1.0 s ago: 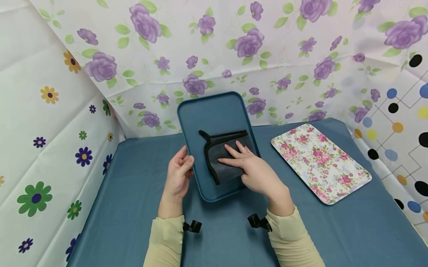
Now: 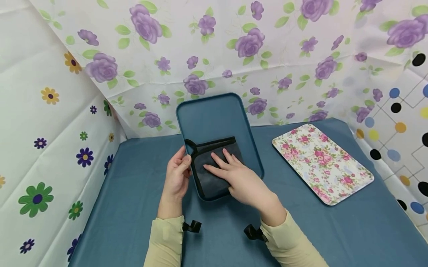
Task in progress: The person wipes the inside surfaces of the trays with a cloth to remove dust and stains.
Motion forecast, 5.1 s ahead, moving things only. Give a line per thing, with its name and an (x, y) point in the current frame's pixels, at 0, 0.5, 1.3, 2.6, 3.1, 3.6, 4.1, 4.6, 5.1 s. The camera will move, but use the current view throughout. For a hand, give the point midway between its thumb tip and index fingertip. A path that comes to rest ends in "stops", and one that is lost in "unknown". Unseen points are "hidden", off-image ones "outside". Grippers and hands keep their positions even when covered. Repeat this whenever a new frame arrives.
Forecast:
dark gray cloth: (216, 168) (215, 170) (231, 163) (216, 175) (231, 168) (233, 166) (231, 168) (218, 176) (216, 178)
right hand: (216, 172) (212, 179) (230, 168) (215, 184) (230, 174) (233, 172) (228, 174) (216, 183) (216, 186)

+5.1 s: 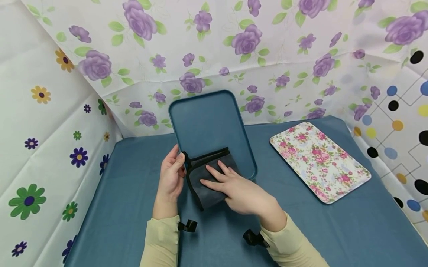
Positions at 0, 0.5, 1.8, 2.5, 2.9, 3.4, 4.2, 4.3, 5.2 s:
dark gray cloth: (213, 178) (220, 173) (224, 172) (213, 181) (224, 174) (230, 171) (215, 183) (215, 183) (225, 175)
right hand: (213, 186) (221, 180) (221, 178) (214, 187) (226, 179) (230, 176) (215, 188) (214, 188) (228, 180)

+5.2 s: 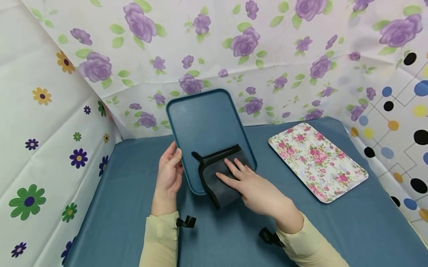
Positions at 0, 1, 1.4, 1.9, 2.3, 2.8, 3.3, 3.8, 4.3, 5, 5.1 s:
dark gray cloth: (225, 175) (229, 175) (222, 180) (219, 184) (230, 181) (237, 178) (224, 185) (224, 188) (240, 179) (224, 189) (222, 190)
right hand: (227, 180) (232, 179) (220, 187) (217, 192) (228, 188) (236, 183) (222, 192) (224, 195) (240, 184) (223, 194) (220, 196)

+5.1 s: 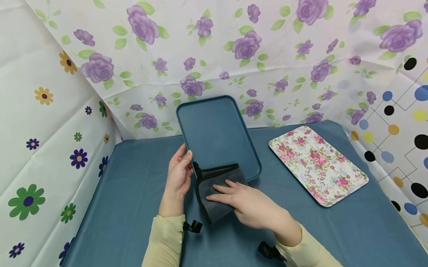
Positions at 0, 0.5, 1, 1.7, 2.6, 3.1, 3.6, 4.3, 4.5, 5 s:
blue plastic tray: (219, 146) (218, 146) (217, 146) (193, 168) (160, 179) stops
dark gray cloth: (222, 192) (234, 188) (243, 181) (257, 177) (266, 184) (271, 181) (311, 152) (338, 146) stops
left hand: (187, 145) (188, 144) (187, 144) (164, 160) (133, 171) (133, 170) (193, 160) (289, 181) stops
right hand: (220, 198) (236, 191) (247, 182) (264, 169) (274, 174) (279, 172) (316, 144) (345, 138) stops

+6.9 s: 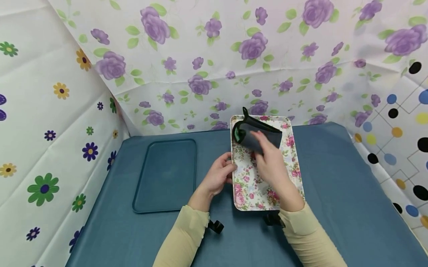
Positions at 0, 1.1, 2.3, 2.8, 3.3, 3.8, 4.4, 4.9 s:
dark gray cloth: (257, 135) (257, 137) (275, 132) (271, 133) (253, 142) (253, 142) (267, 136) (267, 137)
floral tray: (266, 162) (267, 161) (262, 159) (261, 158) (262, 157) (261, 156) (257, 153) (257, 153)
left hand: (236, 160) (236, 160) (231, 161) (230, 160) (231, 160) (230, 159) (227, 157) (226, 157)
right hand: (252, 139) (247, 146) (268, 141) (263, 143) (247, 151) (249, 151) (263, 146) (263, 146)

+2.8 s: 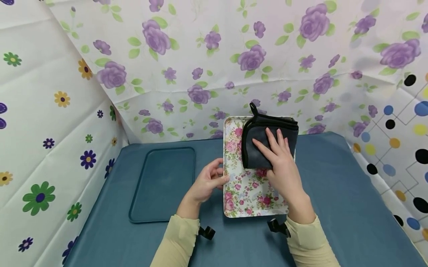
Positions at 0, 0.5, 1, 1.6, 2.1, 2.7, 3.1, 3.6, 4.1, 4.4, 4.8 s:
dark gray cloth: (270, 142) (252, 150) (252, 151) (266, 145) (266, 145) (257, 149) (248, 154) (244, 156) (245, 155) (250, 153) (257, 150)
floral tray: (259, 167) (261, 167) (259, 165) (255, 162) (255, 162) (255, 163) (255, 163) (254, 162) (254, 162) (251, 160) (247, 159)
left hand: (229, 168) (229, 168) (229, 167) (225, 165) (225, 165) (225, 165) (225, 165) (225, 163) (223, 162) (221, 160) (217, 159)
right hand: (262, 151) (245, 160) (247, 160) (261, 155) (262, 155) (253, 158) (243, 163) (239, 165) (241, 163) (245, 161) (254, 158)

